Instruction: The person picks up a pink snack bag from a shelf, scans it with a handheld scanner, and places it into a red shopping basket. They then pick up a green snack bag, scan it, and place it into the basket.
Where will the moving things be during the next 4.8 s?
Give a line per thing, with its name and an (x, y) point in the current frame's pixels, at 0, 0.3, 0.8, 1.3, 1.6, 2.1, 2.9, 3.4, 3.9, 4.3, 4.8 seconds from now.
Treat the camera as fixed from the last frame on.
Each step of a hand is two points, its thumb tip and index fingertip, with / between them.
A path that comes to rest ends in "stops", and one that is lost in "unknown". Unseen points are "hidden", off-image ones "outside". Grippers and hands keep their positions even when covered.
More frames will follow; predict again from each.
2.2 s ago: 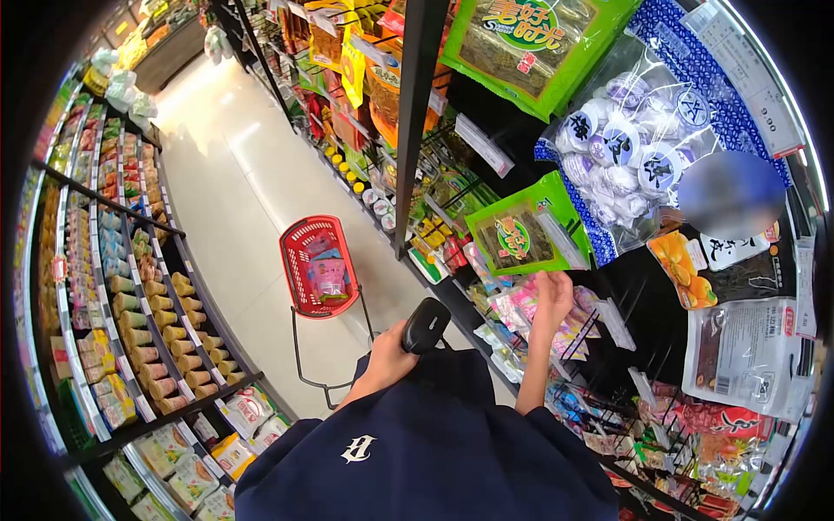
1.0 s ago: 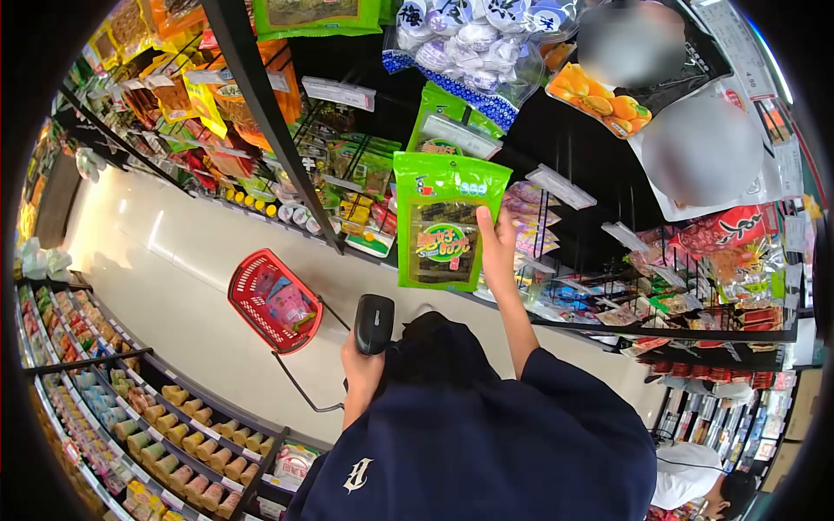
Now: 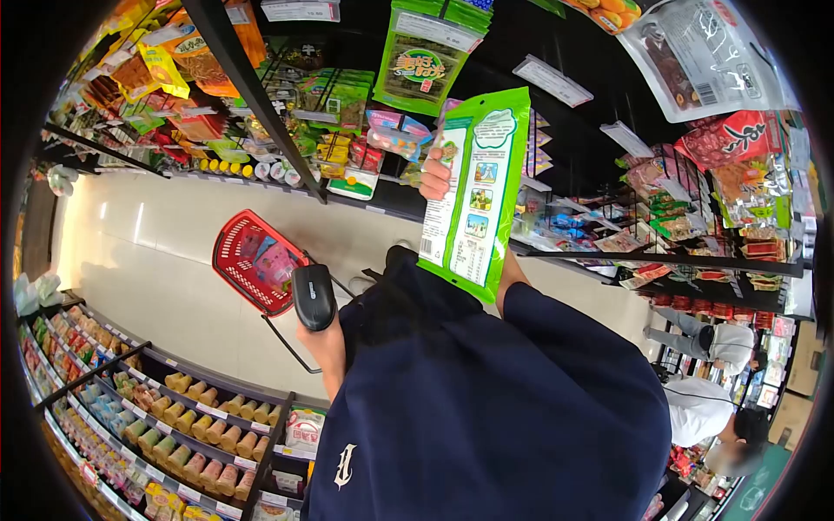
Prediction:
green seaweed snack bag: (474, 193) (473, 193) (480, 198) (478, 206) (484, 208) (495, 202) (501, 201) (492, 202) (495, 189) (464, 175) (305, 213)
black handheld barcode scanner: (313, 298) (317, 294) (327, 293) (334, 300) (337, 297) (341, 298) (414, 290) (420, 287) (412, 285) (379, 284) (261, 380)
left hand: (330, 301)/(322, 298) (333, 297)/(324, 294) (342, 300)/(331, 293) (348, 309)/(338, 298) (351, 306)/(339, 294) (356, 306)/(345, 294) (425, 306)/(415, 282) (426, 308)/(417, 283) (417, 308)/(407, 283) (385, 310)/(371, 284) (261, 367)/(267, 368)
right hand: (478, 152)/(442, 159) (461, 149)/(437, 159) (457, 157)/(444, 166) (459, 165)/(444, 172) (470, 164)/(452, 169) (483, 154)/(472, 160) (484, 159)/(474, 166) (467, 166)/(458, 175) (455, 164)/(450, 171) (396, 153)/(391, 167) (273, 186)/(278, 190)

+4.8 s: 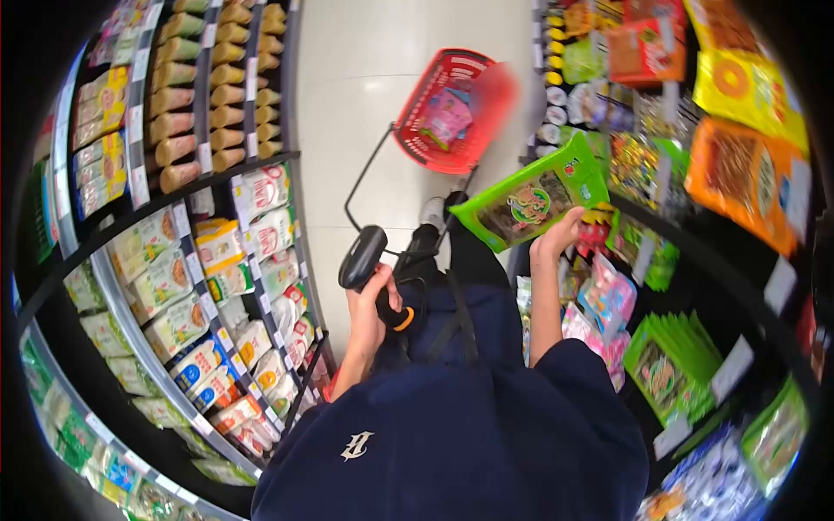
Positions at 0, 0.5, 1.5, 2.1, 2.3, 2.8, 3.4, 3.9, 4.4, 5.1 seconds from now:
green seaweed snack bag: (534, 198) (462, 134) (469, 90) stops
black handheld barcode scanner: (367, 266) (365, 280) (379, 288) (373, 329) (361, 356) (354, 383) (467, 322) (489, 224) (528, 191) (476, 112)
red shopping basket with pull handle: (452, 112) (452, 112) (452, 112) (452, 112) (452, 112) (452, 112) (452, 112) (453, 111) (455, 106) (448, 88)
left hand: (387, 268)/(386, 271) (381, 277)/(381, 281) (394, 284)/(396, 286) (392, 329)/(395, 327) (379, 361)/(383, 356) (375, 412)/(364, 389) (382, 274)/(371, 273) (361, 221)/(367, 233) (366, 159)/(370, 185) (305, 163)/(317, 177)
right hand: (583, 208)/(572, 198) (462, 123)/(464, 129) (476, 183)/(467, 187) (482, 202)/(469, 202) (453, 252)/(439, 251) (372, 389)/(370, 386) (451, 342)/(454, 337) (474, 243)/(472, 249) (509, 207)/(504, 218) (444, 123)/(436, 147)

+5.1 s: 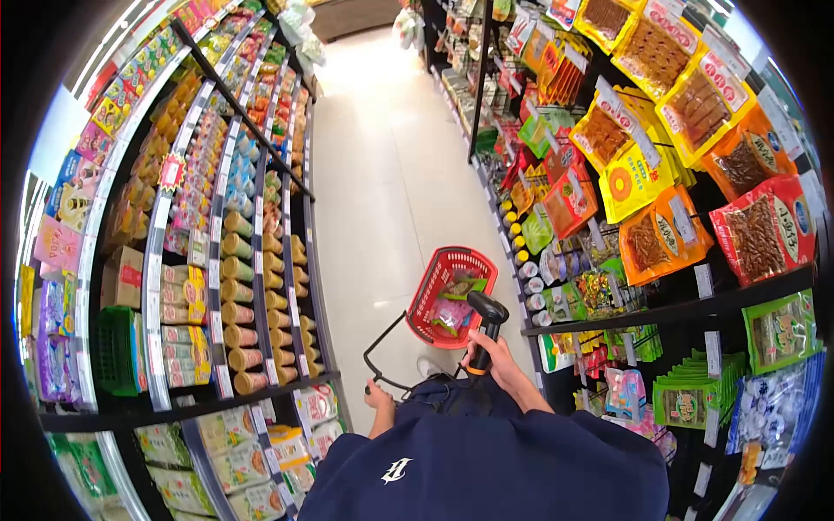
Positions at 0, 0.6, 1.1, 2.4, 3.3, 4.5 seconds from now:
black handheld barcode scanner: (487, 320) (467, 310) (481, 229) (485, 167) (497, 235) (552, 462)
red shopping basket with pull handle: (451, 297) (451, 294) (450, 281) (422, 244) (422, 239) (423, 251)
left hand: (366, 377)/(377, 387) (355, 369)/(370, 377) (358, 342)/(373, 348) (376, 289)/(350, 296) (394, 310)/(391, 311) (454, 341)/(445, 334)
right hand: (474, 333)/(472, 347) (454, 322)/(453, 334) (470, 237)/(468, 252) (475, 177)/(477, 187) (483, 238)/(479, 251) (542, 456)/(531, 456)

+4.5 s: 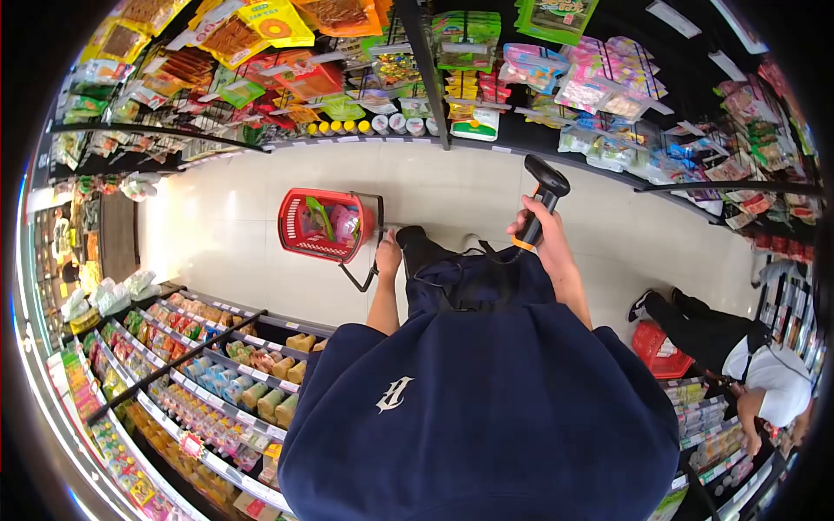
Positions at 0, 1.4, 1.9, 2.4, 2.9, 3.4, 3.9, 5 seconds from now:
black handheld barcode scanner: (545, 188) (529, 216) (511, 202) (512, 210) (530, 221) (534, 232) (547, 230) (581, 255)
left hand: (395, 232)/(389, 238) (396, 245)/(390, 258) (401, 251)/(396, 258) (397, 252)/(397, 261) (396, 251)/(395, 257) (408, 260)/(406, 264) (414, 267)/(407, 266) (410, 272)/(403, 268)
right hand: (529, 197)/(525, 209) (514, 227)/(514, 235) (498, 214)/(497, 222) (499, 217)/(497, 229) (516, 226)/(512, 234) (519, 238)/(515, 245) (530, 233)/(524, 239) (567, 254)/(559, 258)

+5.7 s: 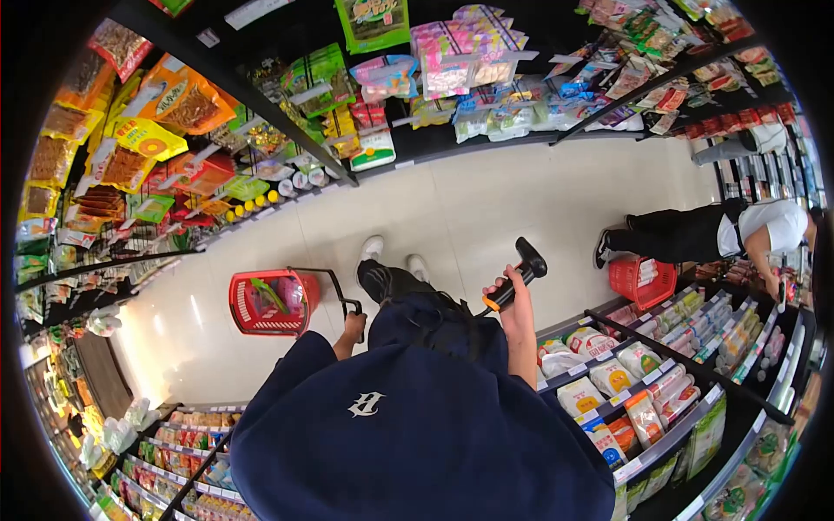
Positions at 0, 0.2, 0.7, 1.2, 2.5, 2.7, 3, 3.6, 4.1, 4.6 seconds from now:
black handheld barcode scanner: (526, 266) (504, 264) (473, 270) (457, 276) (438, 275) (441, 277) (445, 276) stops
red shopping basket with pull handle: (272, 302) (273, 297) (284, 279) (263, 303) stops
left hand: (364, 314)/(360, 316) (374, 316)/(370, 317) (373, 303)/(371, 296) (396, 304)/(386, 304) (398, 292)/(382, 290) (401, 290)/(381, 287) (420, 258)/(415, 262) (437, 224)/(432, 226) (414, 249)/(412, 253) (413, 293)/(412, 296)
right hand: (511, 268)/(507, 273) (489, 269)/(487, 276) (462, 276)/(460, 284) (449, 284)/(446, 290) (429, 277)/(427, 284) stops

